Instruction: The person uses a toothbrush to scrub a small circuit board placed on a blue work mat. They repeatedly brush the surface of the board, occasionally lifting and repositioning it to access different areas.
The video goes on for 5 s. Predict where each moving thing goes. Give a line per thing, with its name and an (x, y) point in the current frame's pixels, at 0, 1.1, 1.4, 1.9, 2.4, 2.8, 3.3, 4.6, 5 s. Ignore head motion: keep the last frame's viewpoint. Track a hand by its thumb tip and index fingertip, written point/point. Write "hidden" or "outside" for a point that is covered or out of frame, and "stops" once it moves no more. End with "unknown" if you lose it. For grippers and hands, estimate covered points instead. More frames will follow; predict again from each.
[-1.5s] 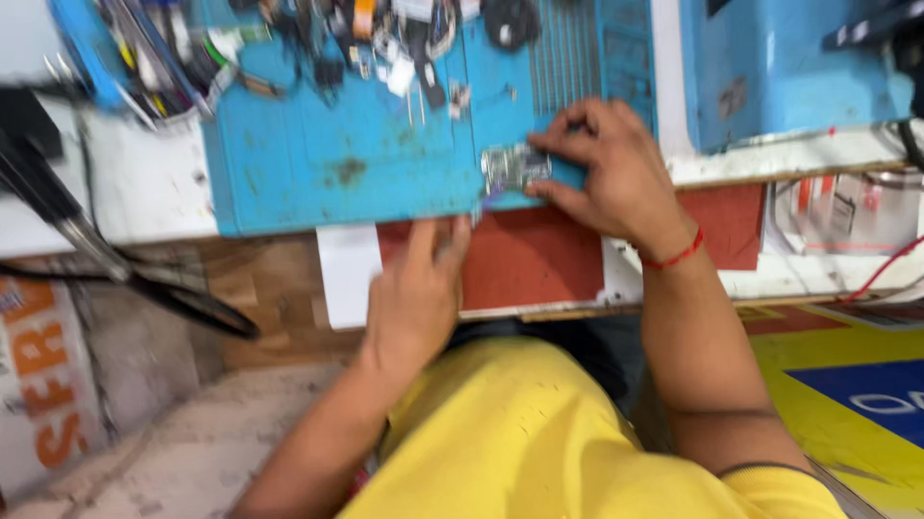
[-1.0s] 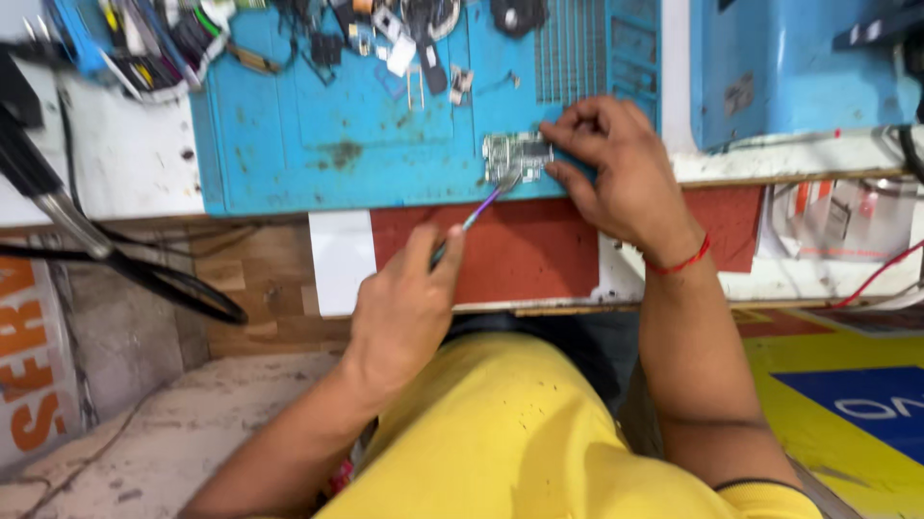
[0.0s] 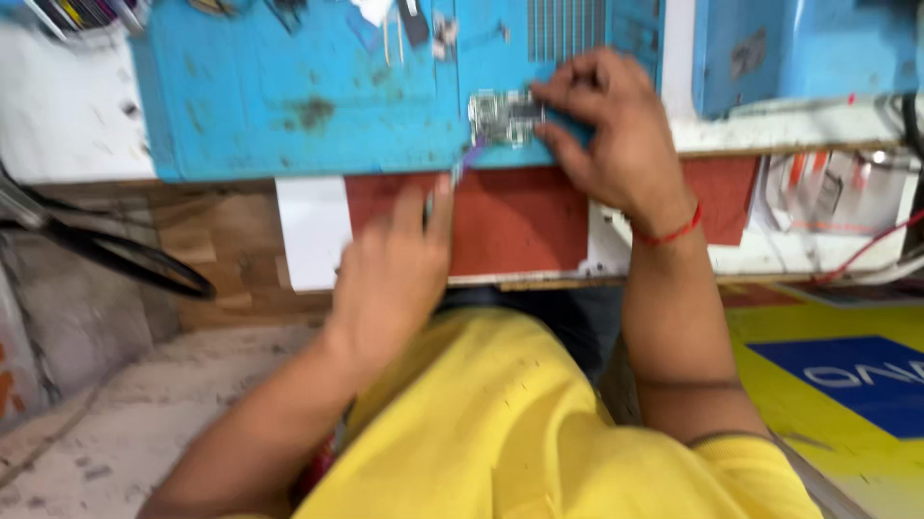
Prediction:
purple toothbrush: (465, 163) (671, 167) (509, 141) (535, 117) (509, 129) (502, 136) (547, 81) (506, 132) (525, 123)
small green circuit board: (505, 117) (496, 116) (496, 116) (502, 93) (503, 82) (504, 94) (500, 88) (488, 96) (490, 92)
left hand: (423, 222)/(444, 166) (526, 268)/(520, 253) (491, 166)/(472, 55) (495, 159)/(487, 69) (490, 156)/(482, 70) (485, 139)/(478, 67) (487, 142)/(478, 91) (488, 149)/(484, 134) (490, 149)/(484, 135)
right hand: (545, 128)/(543, 92) (614, 193)/(613, 155) (553, 210)/(523, 137) (564, 177)/(534, 108) (553, 197)/(521, 131) (551, 173)/(529, 117) (567, 162)/(542, 103) (566, 160)/(533, 111) (581, 168)/(544, 113)

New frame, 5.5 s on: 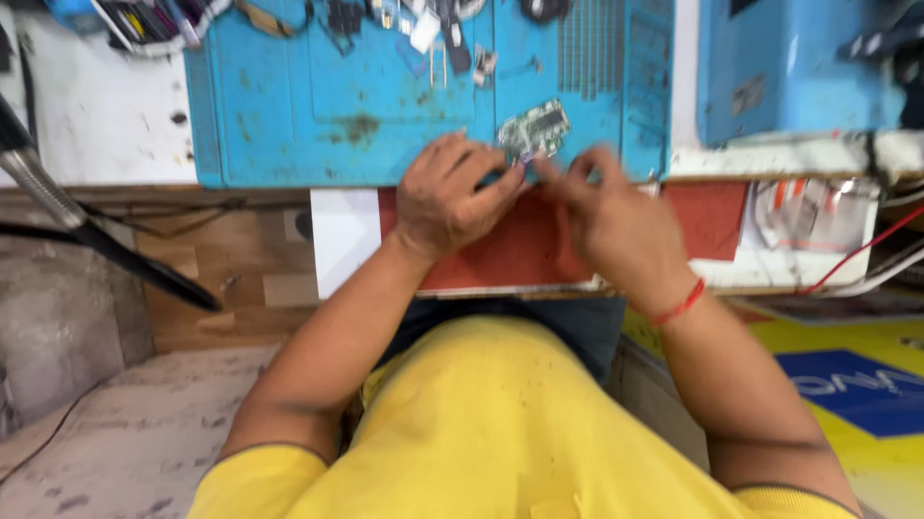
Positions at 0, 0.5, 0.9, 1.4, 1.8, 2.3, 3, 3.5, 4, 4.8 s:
purple toothbrush: (528, 157) (542, 151) (531, 175) (525, 165) (564, 126) (569, 128) (558, 120) (551, 125) (536, 152) (542, 136)
small green circuit board: (533, 131) (525, 136) (530, 155) (528, 137) (524, 131) (526, 136) (522, 133) stops
left hand: (519, 180)/(517, 171) (518, 185)/(513, 182) (517, 201)/(515, 193) (515, 174)/(491, 126) (513, 173)/(491, 122) (514, 177)/(491, 129) (512, 176)/(487, 126) (514, 165)/(492, 119) (512, 164)/(487, 117) (508, 170)/(488, 124)
right hand: (575, 189)/(543, 146) (575, 196)/(547, 146) (574, 207)/(550, 168) (577, 200)/(546, 158) (582, 194)/(558, 153) (576, 195)/(563, 153) (563, 196)/(553, 149) (579, 187)/(551, 142) (575, 189)/(545, 136) (573, 189)/(552, 134)

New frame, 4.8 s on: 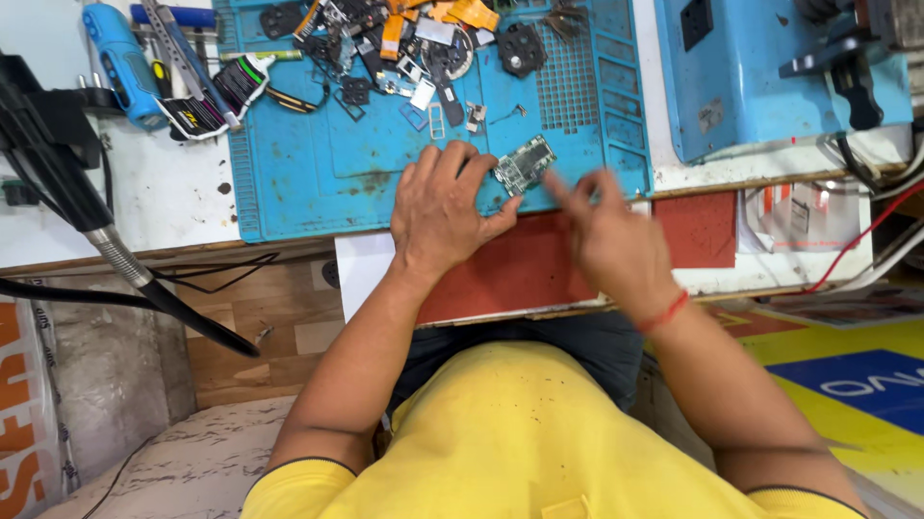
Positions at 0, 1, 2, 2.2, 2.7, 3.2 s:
purple toothbrush: (541, 170) (552, 164) (534, 187) (532, 198) (546, 177) (561, 170)
small green circuit board: (523, 166) (541, 154) (539, 166) (533, 178) stops
left hand: (513, 203)/(492, 164) (579, 389)/(555, 319) (521, 215)/(505, 165) stops
right hand: (575, 215)/(550, 168) (584, 213)/(561, 167) (576, 228)/(545, 186) (574, 227)/(547, 187) (577, 219)/(550, 178) (587, 223)/(561, 176)

